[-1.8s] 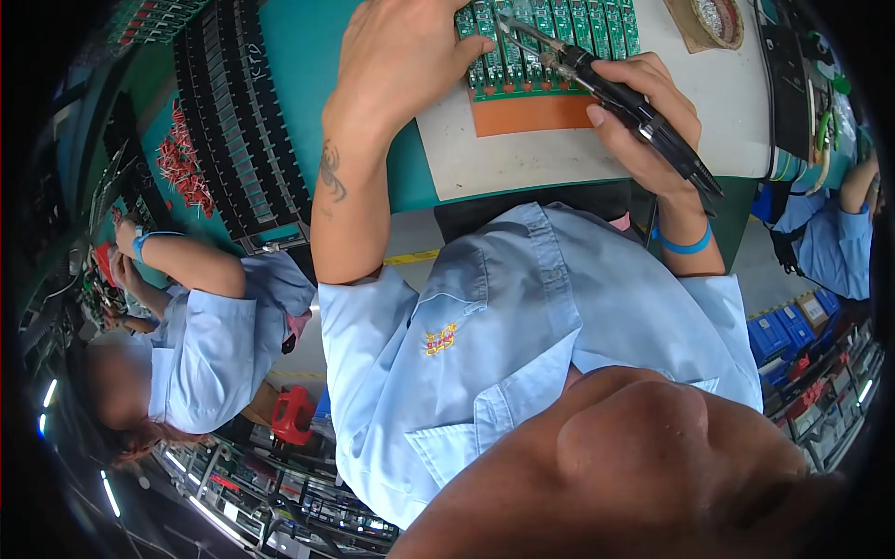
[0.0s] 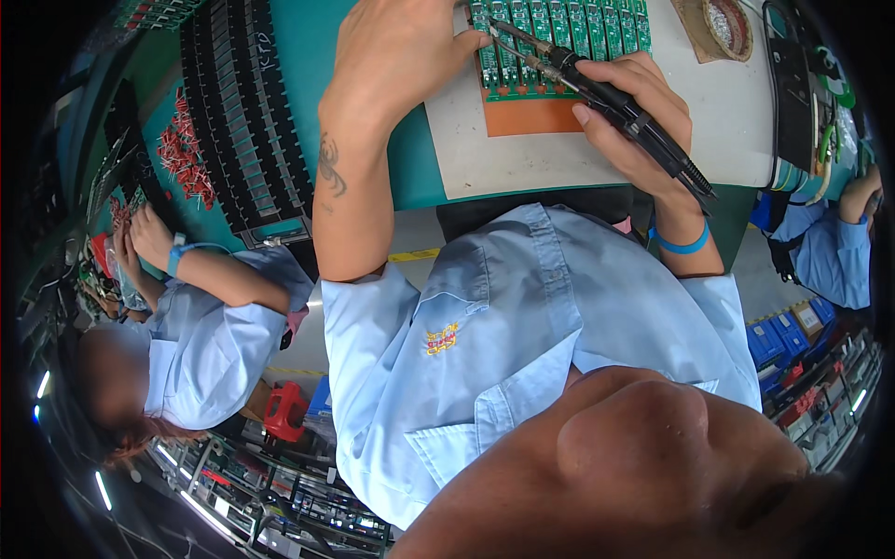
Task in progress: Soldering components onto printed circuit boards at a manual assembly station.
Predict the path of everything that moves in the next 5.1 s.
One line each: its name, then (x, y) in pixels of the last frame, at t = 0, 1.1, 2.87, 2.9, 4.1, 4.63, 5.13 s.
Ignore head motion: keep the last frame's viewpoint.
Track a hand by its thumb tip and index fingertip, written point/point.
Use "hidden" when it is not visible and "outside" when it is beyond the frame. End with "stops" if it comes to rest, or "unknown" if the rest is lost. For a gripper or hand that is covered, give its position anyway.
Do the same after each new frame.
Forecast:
black soldering iron with solder feeder: hidden (716, 111) (676, 158) (675, 158) (718, 114) (721, 116) (715, 122)
green circuit board panel: (562, 39) (568, 24) hidden hidden (519, 34) (533, 47) (547, 51)
orange backing plate with black strips: (545, 115) (560, 89) hidden hidden (485, 81) (497, 90) (503, 85)
left hand: (453, 46)/(449, 2) (530, 57)/(539, 1) unknown

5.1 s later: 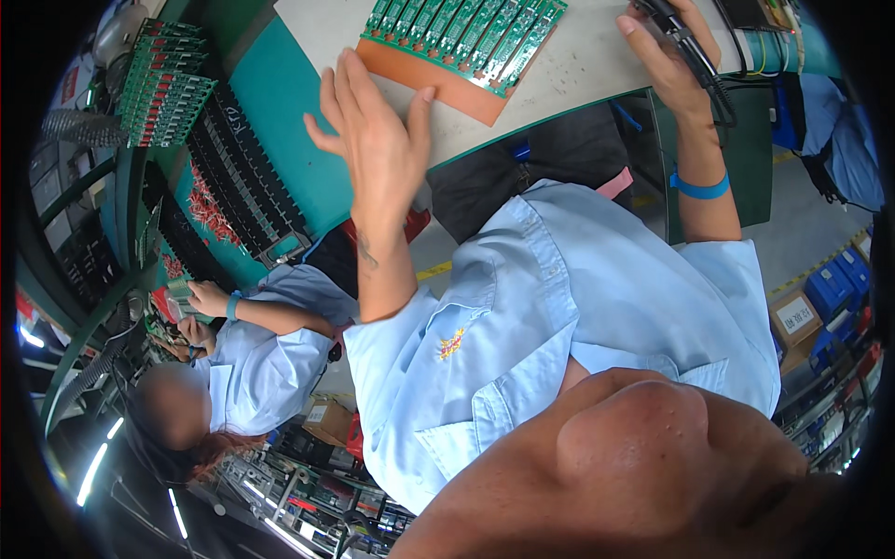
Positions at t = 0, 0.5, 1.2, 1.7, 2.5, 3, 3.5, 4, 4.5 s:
black soldering iron with solder feeder: (680, 36) (668, 35) (633, 124) (633, 124) (650, 124) (637, 118) (638, 122) (658, 108) (661, 93)
green circuit board panel: (466, 31) (473, 37) (470, 47) hidden hidden hidden (483, 53) stops
orange backing plate with black strips: (436, 78) (402, 61) (398, 73) hidden hidden hidden (405, 92) stops
left hand: (454, 98)/(365, 51) (446, 117)/(348, 82) (383, 40)/(345, 10) unknown
right hand: (628, 23)/outside (617, 29)/outside (616, 148)/(601, 104) (616, 146)/(597, 101) (628, 146)/(615, 96) (621, 139)/(605, 91) (621, 147)/(607, 98) (629, 126)/(622, 76) (638, 99)/(642, 48)

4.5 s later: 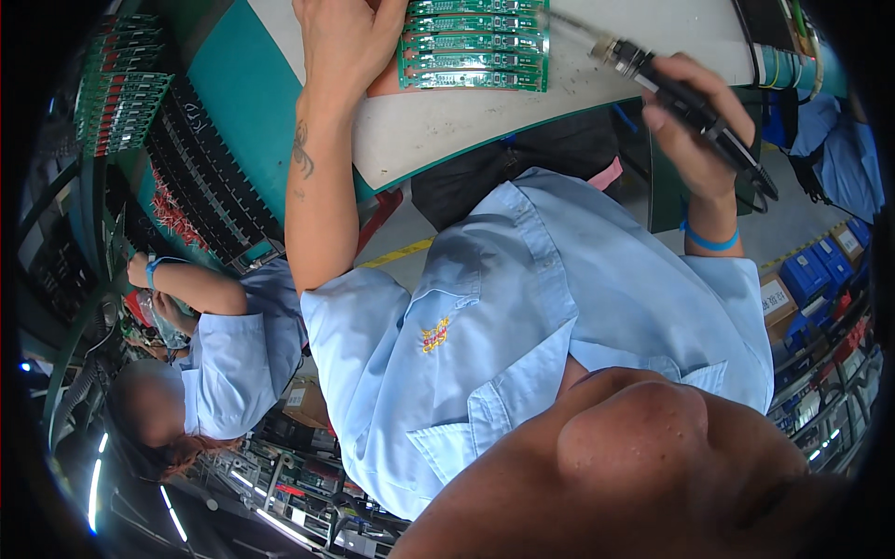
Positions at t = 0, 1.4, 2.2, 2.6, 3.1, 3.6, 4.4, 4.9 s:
black soldering iron with solder feeder: (680, 98) (664, 96) (658, 98) (716, 64) (671, 92) (658, 80) (669, 76) (665, 75)
right hand: (654, 99)/(667, 49) (635, 117)/(634, 66) (631, 119)/(629, 68) (668, 53)/(694, 12) (635, 109)/(639, 58) (624, 95)/(628, 40) (631, 87)/(640, 31) (629, 87)/(633, 32)

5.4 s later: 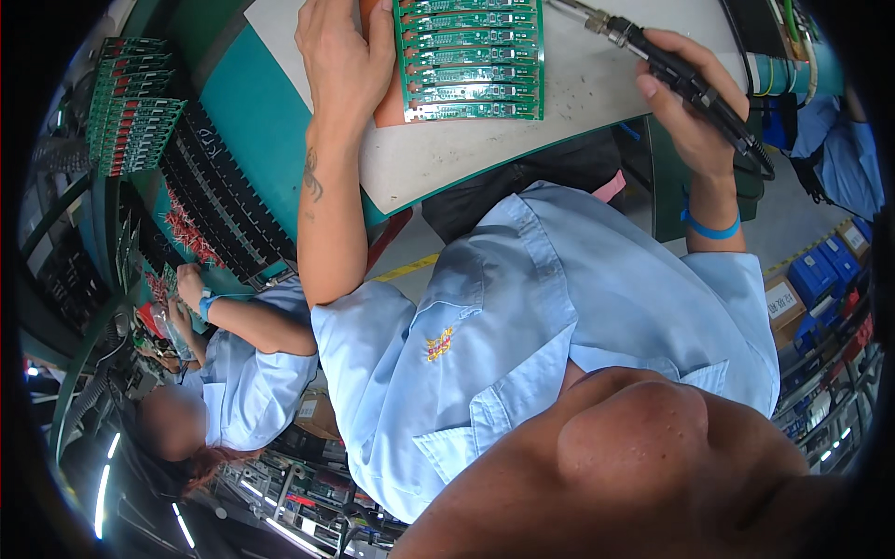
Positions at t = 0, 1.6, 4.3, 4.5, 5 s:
black soldering iron with solder feeder: (677, 74) (661, 69) (661, 42) (661, 42) (706, 49)
left hand: (384, 1)/outside (383, 5)/outside (412, 4)/outside stops
right hand: (636, 79)/(642, 26) (620, 76)/(626, 24) (621, 51)/outside (619, 52)/(621, 2) (648, 36)/outside

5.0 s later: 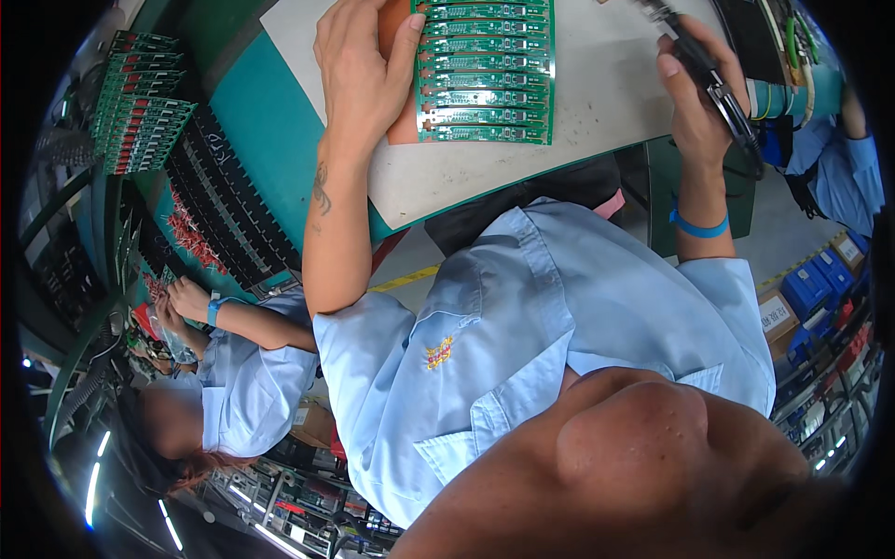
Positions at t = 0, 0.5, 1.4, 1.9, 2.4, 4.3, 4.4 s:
black soldering iron with solder feeder: (702, 67) (698, 35) (702, 8) outside stops
green circuit board panel: (485, 61) (462, 45) hidden hidden hidden hidden hidden
orange backing plate with black strips: (403, 115) (442, 40) (442, 40) (442, 40) (419, 35) outside outside
green circuit board panel: (145, 136) (145, 136) (145, 136) (160, 124) (142, 112) (460, 64) (465, 60)
left hand: (420, 18)/outside (397, 32)/(387, 17) (206, 23)/(199, 17) (122, 123)/(119, 114) (96, 149)/(102, 135) (412, 62)/(403, 44) (415, 61)/(410, 43)
right hand: (648, 54)/(665, 14) (644, 14)/outside outside outside (404, 77)/outside outside outside

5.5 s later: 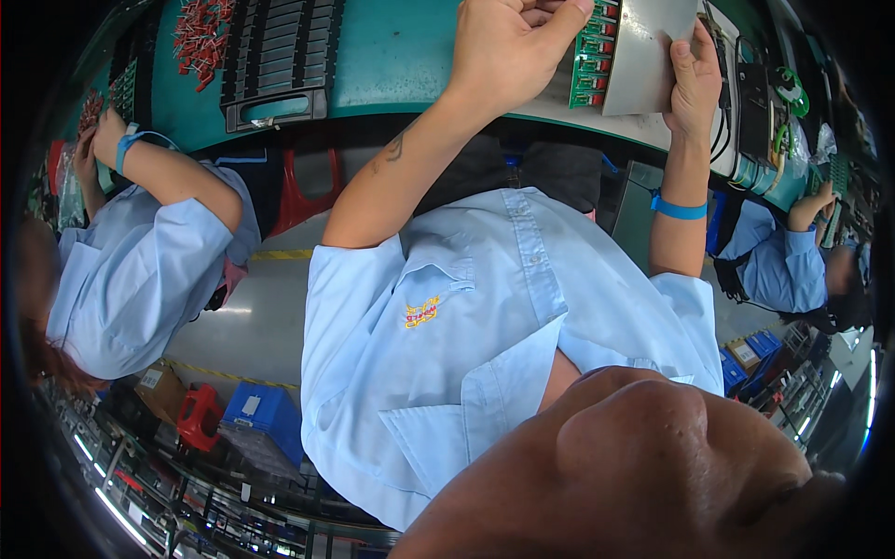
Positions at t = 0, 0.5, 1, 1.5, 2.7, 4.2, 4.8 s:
black soldering iron with solder feeder: (724, 77) (724, 77) (724, 77) (724, 77) (724, 77) (724, 77) (739, 151)
orange backing plate with black strips: (649, 53) (650, 54) (652, 53) (650, 52) (661, 76) (549, 91) (540, 99)
green circuit board panel: (596, 53) (600, 53) (603, 52) (602, 51) (657, 55) (594, 45) (566, 34)
right hand: (667, 33)/(673, 18) (666, 32)/(674, 18) (668, 31)/(674, 17) (666, 31)/(674, 16) (669, 90)/(687, 83) (633, 86)/(642, 68) (721, 130)/(732, 115)

